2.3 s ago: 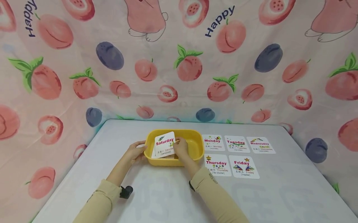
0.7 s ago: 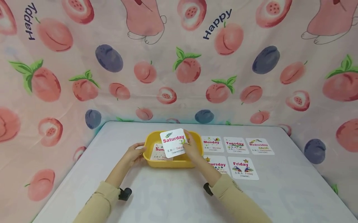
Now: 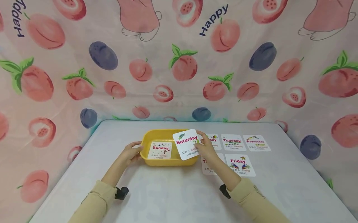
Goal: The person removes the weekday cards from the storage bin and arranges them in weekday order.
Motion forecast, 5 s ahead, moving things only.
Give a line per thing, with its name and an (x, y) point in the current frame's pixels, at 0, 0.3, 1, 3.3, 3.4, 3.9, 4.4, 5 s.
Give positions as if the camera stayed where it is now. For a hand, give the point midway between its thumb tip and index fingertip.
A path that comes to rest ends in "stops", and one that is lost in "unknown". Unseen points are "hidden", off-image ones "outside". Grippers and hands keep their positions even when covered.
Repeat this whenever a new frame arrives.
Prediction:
Saturday card: (187, 144) (199, 146) (220, 148) hidden (265, 164) stops
right hand: (197, 137) (208, 139) (229, 141) unknown

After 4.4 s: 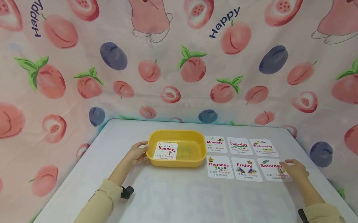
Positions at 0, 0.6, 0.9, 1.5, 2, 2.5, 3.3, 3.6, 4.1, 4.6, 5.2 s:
right hand: (285, 160) (257, 150) (247, 148) (218, 146) (200, 144) (186, 146) (182, 147) (178, 146) (177, 143) (172, 143) (176, 140)

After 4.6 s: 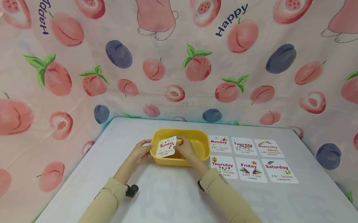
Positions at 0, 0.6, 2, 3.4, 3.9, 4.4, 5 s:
Sunday card: (166, 147) (168, 144) (171, 142) (187, 149) (202, 157) (222, 171) (228, 189)
right hand: (176, 142) (180, 139) (181, 135) (198, 143) (213, 151) (230, 164) (236, 180)

